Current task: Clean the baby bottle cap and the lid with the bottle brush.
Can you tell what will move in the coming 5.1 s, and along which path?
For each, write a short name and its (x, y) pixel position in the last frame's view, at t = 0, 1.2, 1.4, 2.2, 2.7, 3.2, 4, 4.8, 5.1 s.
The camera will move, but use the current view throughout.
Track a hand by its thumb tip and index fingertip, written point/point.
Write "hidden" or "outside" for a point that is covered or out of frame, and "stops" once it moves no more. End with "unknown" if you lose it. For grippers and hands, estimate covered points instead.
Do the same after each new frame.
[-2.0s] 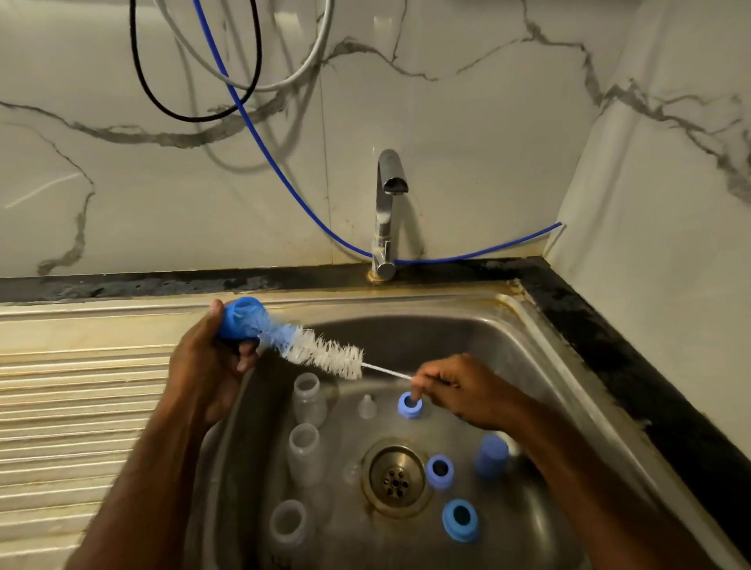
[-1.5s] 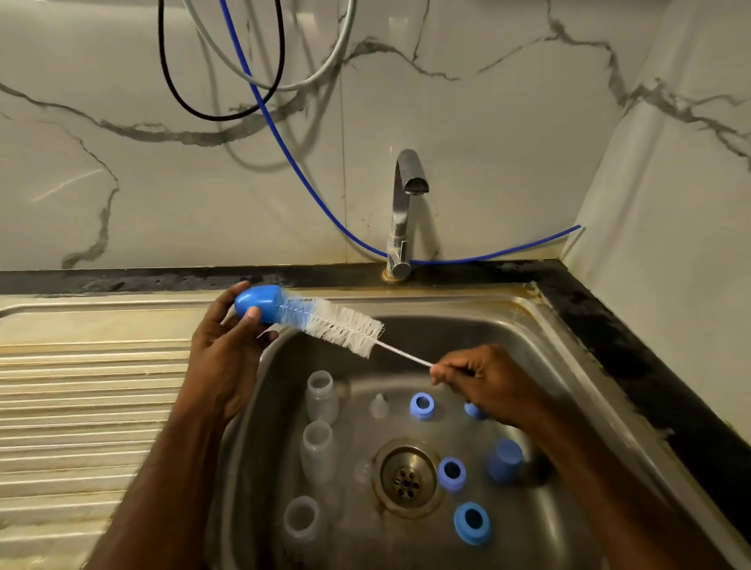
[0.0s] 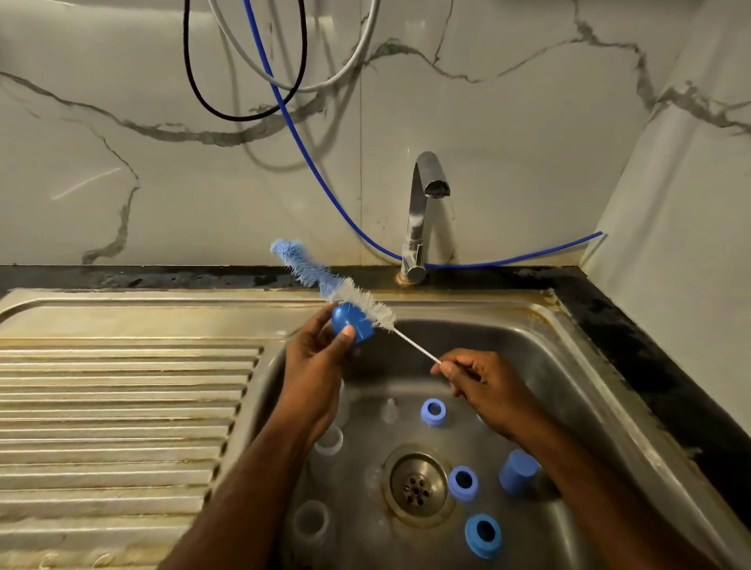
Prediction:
blue and white bottle brush: (385, 321) (371, 314) (389, 317) (378, 314) (376, 312) (394, 312) (384, 312) (400, 312) (432, 322)
dark blue domed bottle cap: (352, 322) (376, 335) (336, 317) (346, 324) (343, 320) (343, 308) (363, 336) (387, 340) (485, 433)
left hand: (351, 333)/(344, 305) (372, 342)/(365, 317) (340, 329)/(332, 304) (361, 330)/(355, 314) (342, 319)/(347, 307) (323, 308)/(354, 307) (374, 354)/(358, 313) (383, 348)/(383, 327) (481, 448)/(474, 403)
right hand: (445, 363)/(432, 373) (430, 355)/(427, 377) (449, 355)/(448, 374) (433, 359)/(431, 382) (435, 354)/(431, 375) (442, 364)/(441, 388) (435, 359)/(435, 380) (453, 352)/(452, 371) (493, 362)/(488, 376)

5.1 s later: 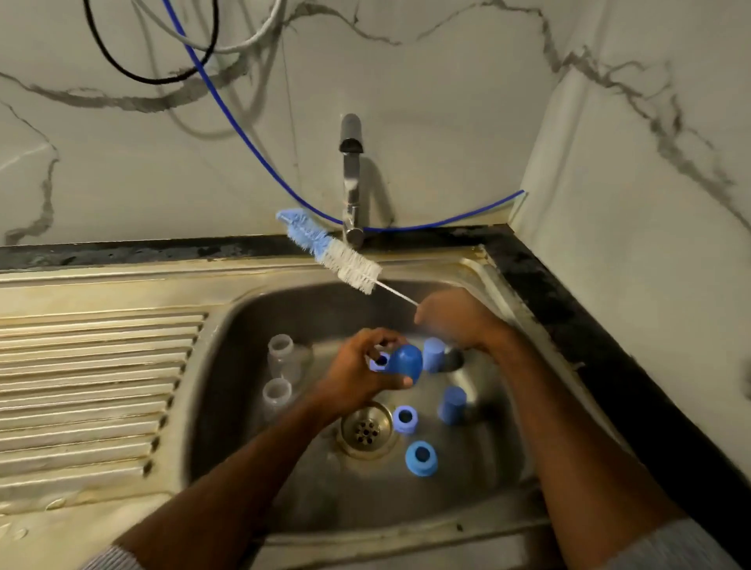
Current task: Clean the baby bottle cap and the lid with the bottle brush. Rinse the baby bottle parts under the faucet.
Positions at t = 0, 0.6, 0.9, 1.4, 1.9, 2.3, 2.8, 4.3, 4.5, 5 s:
blue and white bottle brush: (371, 280) (376, 283) (372, 287) (436, 297) (569, 315) stops
dark blue domed bottle cap: (405, 363) (473, 458) (476, 466) (476, 466) (476, 466) (476, 466) hidden hidden hidden hidden
clear baby bottle: (283, 355) (283, 355) (283, 355) (283, 355) (283, 355) (283, 355) (283, 355) (351, 315) stops
left hand: (409, 381)/(403, 345) (449, 461)/(467, 434) (440, 434)/(446, 410) (415, 361)/(411, 357) (495, 384)/(497, 383) (388, 353)/(388, 352) (253, 303)/(260, 301) (362, 219)/(353, 218) (357, 215)/(353, 210) (352, 217)/(351, 215)
right hand: (422, 309)/(416, 321) (435, 322)/(421, 328) (437, 330)/(417, 326) (506, 344)/(500, 351) (615, 376)/(630, 367) (475, 344)/(473, 332) (293, 345)/(284, 338) (333, 317)/(350, 291) (335, 312)/(353, 290) (332, 308)/(352, 286)

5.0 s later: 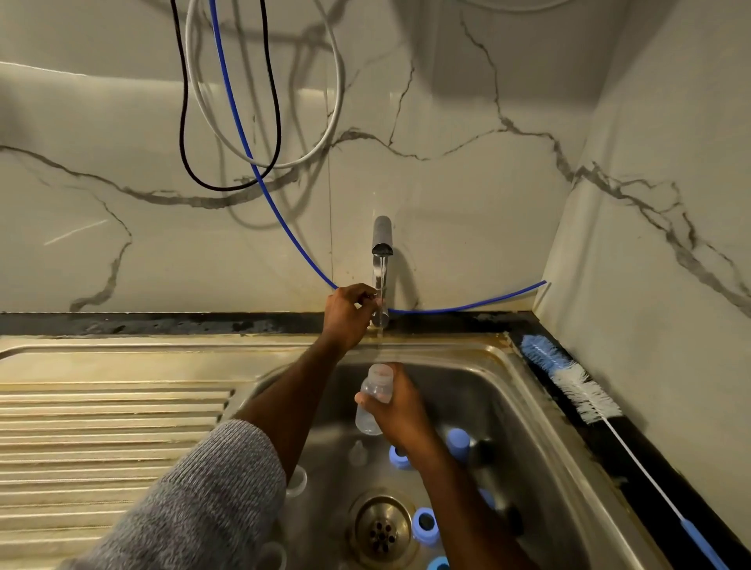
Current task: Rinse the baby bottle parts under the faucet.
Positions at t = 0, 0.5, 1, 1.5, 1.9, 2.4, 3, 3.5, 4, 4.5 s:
clear baby bottle: (374, 398) (371, 388) (378, 378) (389, 374) (385, 371) (384, 368) (349, 373) (364, 373) (392, 368) (388, 367)
left hand: (380, 302)/(379, 300) (355, 383)/(354, 372) (374, 378)/(370, 362) (385, 370)/(373, 338) (383, 366)/(376, 335) (373, 367)/(366, 353) (335, 386)/(331, 360) (345, 376)/(348, 368) (375, 373)/(364, 360) (378, 383)/(373, 357)
right hand: (355, 393)/(376, 369) (369, 365)/(372, 372) (392, 368)/(369, 383) (398, 366)/(379, 373) (397, 360)/(375, 380) (386, 353)/(394, 370) (347, 361)/(360, 364) (382, 352)/(379, 359) (410, 354)/(408, 355) (391, 355)/(410, 346)

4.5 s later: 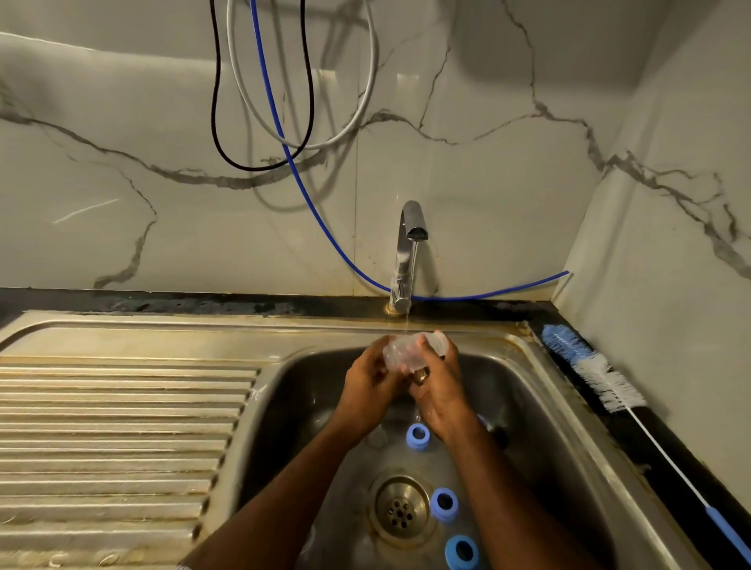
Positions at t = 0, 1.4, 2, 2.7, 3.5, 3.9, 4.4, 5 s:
clear baby bottle: (412, 351) (403, 367) (383, 364) (394, 369) (400, 384) (399, 397) (398, 389) (390, 392)
left hand: (403, 367)/(397, 342) (403, 388)/(396, 360) (358, 355)/(393, 378) (363, 398)/(357, 361) (357, 393)/(367, 392) (363, 390)/(371, 394) (360, 394)/(372, 392) (366, 397)/(373, 389)
right hand: (415, 340)/(432, 331) (394, 348)/(423, 339) (402, 338)/(390, 334) (386, 361)/(399, 347) (389, 376)/(397, 372) (389, 375)/(402, 387) (386, 379)/(398, 380) (394, 367)/(399, 376)

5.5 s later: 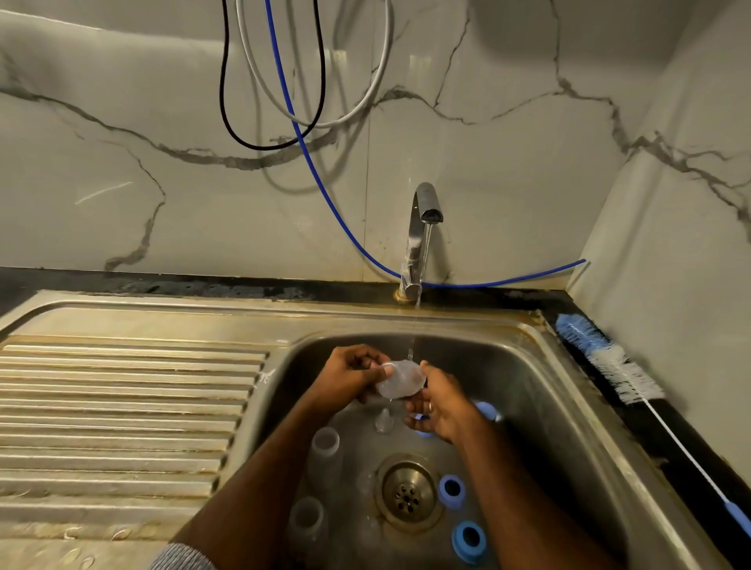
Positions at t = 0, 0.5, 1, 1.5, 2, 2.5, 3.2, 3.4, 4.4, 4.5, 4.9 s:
clear baby bottle: (400, 380) (412, 388) (400, 376) (398, 366) (398, 356) (413, 366) (358, 365) (320, 375) (109, 324) (64, 317) (13, 297)
left hand: (390, 367)/(388, 362) (412, 370)/(411, 352) (384, 355)/(383, 364) (371, 351)/(387, 370) (374, 357)/(382, 359) (409, 366)/(407, 346) (366, 375)/(351, 350) (324, 365)/(301, 346) (28, 382)/(15, 388) outside outside
right hand: (421, 366)/(407, 383) (422, 383)/(405, 416) (428, 377)/(421, 408) (425, 339)/(424, 353) (424, 351)/(423, 342) (431, 380)/(409, 385) (376, 346)/(357, 376) (333, 382)/(336, 345) (102, 352)/(144, 304) (62, 348)/(103, 303) (17, 324)/(48, 285)

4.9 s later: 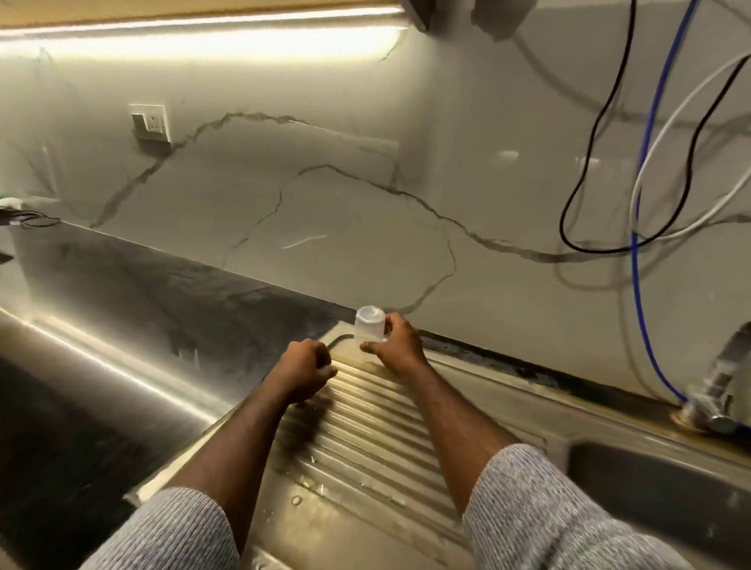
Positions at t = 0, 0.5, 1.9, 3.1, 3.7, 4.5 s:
clear baby bottle: (370, 329) (367, 333) (400, 341) stops
left hand: (333, 370)/(329, 368) (341, 367)/(337, 361) (655, 504)/(659, 507) (725, 507)/(722, 505) (736, 513)/(738, 514) (719, 505)/(724, 500)
right hand: (360, 348)/(378, 324) (360, 352)/(380, 329) outside/(649, 550) (738, 509)/(720, 494) (730, 487)/(723, 502) (718, 486)/(711, 496)

